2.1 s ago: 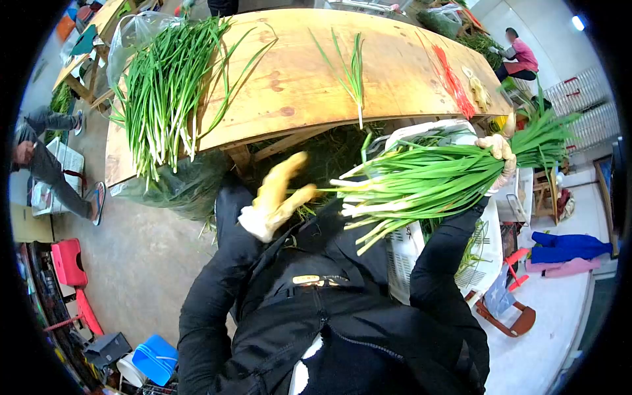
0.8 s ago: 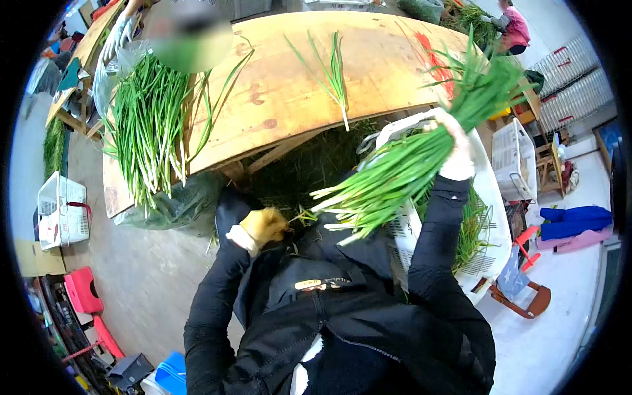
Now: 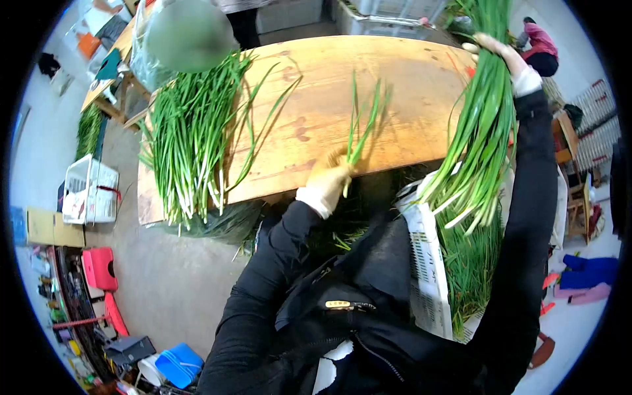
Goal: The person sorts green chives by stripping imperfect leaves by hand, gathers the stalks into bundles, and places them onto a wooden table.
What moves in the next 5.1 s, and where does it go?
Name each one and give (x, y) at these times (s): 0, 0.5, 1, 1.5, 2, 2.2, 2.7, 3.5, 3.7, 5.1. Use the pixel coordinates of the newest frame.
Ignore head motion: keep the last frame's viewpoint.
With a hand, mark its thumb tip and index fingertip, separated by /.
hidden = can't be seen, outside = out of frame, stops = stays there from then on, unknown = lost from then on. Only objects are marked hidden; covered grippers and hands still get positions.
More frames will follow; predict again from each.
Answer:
large bunch of green chives: (486, 114) (405, 107) stops
small bunch of green chives: (359, 136) (346, 174) (332, 171) (326, 168) (325, 189) (329, 197) (305, 155) (288, 163) (284, 158) (317, 160)
single chive stalk: hidden hidden hidden hidden hidden hidden hidden (369, 198) (354, 251) (354, 251)
left hand: (353, 165)/(354, 150) (343, 214)/(350, 204) (329, 195)/(350, 199) (327, 202)/(341, 201) (341, 223)/(353, 223) (347, 213)/(354, 212) (308, 180)/(327, 180) (309, 185)/(320, 185) (306, 187)/(318, 189) (329, 198)/(334, 189)
right hand: (486, 44)/(472, 40) (443, 109)/(442, 108) (435, 148)/(443, 131) (337, 218)/(350, 204) (341, 231)/(341, 238) (343, 231)/(355, 238) (357, 244)/(373, 248) (368, 247)/(372, 241) (376, 190)/(380, 184) (375, 222)/(377, 217)

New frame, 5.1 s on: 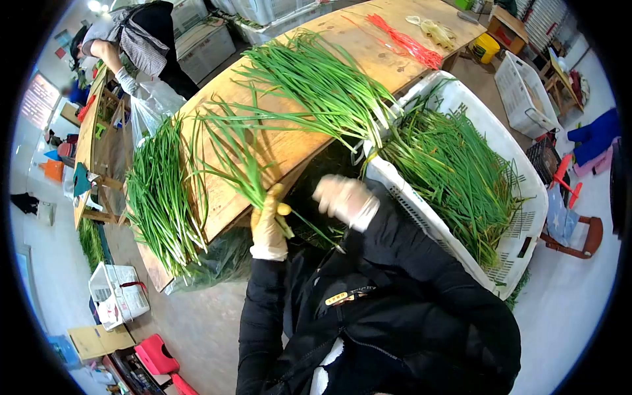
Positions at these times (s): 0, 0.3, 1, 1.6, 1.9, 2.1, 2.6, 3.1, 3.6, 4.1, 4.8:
small bunch of green chives: (245, 173) (244, 170) (251, 180) (248, 171) (254, 171) (261, 173) (255, 176) (259, 168) (258, 166) (170, 163) (183, 185)
single chive stalk: (316, 229) (316, 229) (316, 229) (316, 229) (316, 229) (316, 229) (316, 229) (316, 229) (316, 229) (316, 229) (302, 247)
left hand: (269, 198)/(273, 188) (283, 183)/(293, 174) (287, 189)/(294, 186) (280, 178)/(296, 172) (287, 184)/(296, 178) (290, 191)/(297, 184) (294, 199)/(300, 191) (288, 195)/(294, 188) (288, 193)/(295, 184) (193, 180)/(200, 168) (216, 218)/(219, 210)
right hand: (323, 197)/(324, 193) (341, 140)/(349, 134) (312, 210)/(312, 205) (349, 120)/(354, 109) (318, 189)/(314, 176) (350, 159)/(352, 148) (332, 162)/(330, 170) (311, 197)/(323, 190) (302, 202)/(310, 203) (361, 134)/(372, 117) (323, 245)/(325, 243)

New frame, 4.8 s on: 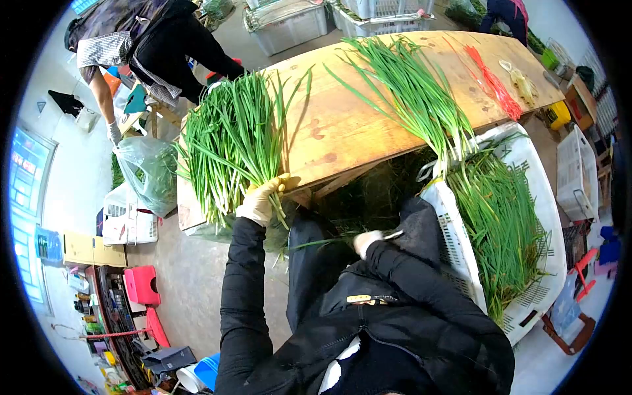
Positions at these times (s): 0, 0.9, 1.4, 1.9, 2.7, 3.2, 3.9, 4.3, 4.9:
large bunch of green chives: (415, 97) (429, 78) (411, 85) stops
handful of green chives: hidden hidden (350, 130) (346, 133) (349, 140) (347, 139) (357, 140) (354, 143) (329, 141)
left hand: (279, 181)/(282, 174) (309, 171)/(290, 146) (355, 184)/(363, 178) (355, 186)/(361, 182) (341, 180)/(357, 179) (338, 234)/(329, 226) (353, 201)/(362, 186) (363, 208)/(372, 196) (349, 177)/(360, 172)
right hand: (361, 244)/(362, 243) (456, 115)/(464, 93) (393, 182)/(390, 172) (367, 128)/(372, 125) (554, 49)/(532, 39) (390, 215)/(398, 188) (402, 187)/(402, 174) (387, 225)/(388, 220) (372, 195)/(380, 187)

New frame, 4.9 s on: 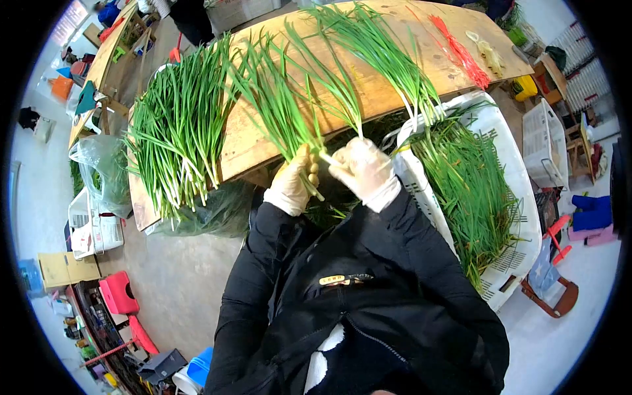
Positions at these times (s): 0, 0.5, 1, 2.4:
handful of green chives: (281, 114) (258, 117) (287, 114) (288, 128)
left hand: (307, 152)/(318, 146) (276, 147)/(282, 143) (305, 150)/(313, 145) (295, 167)/(305, 160)
right hand: (333, 170)/(341, 161) (335, 219)/(342, 213) (342, 159)/(347, 161) (323, 178)/(323, 178)

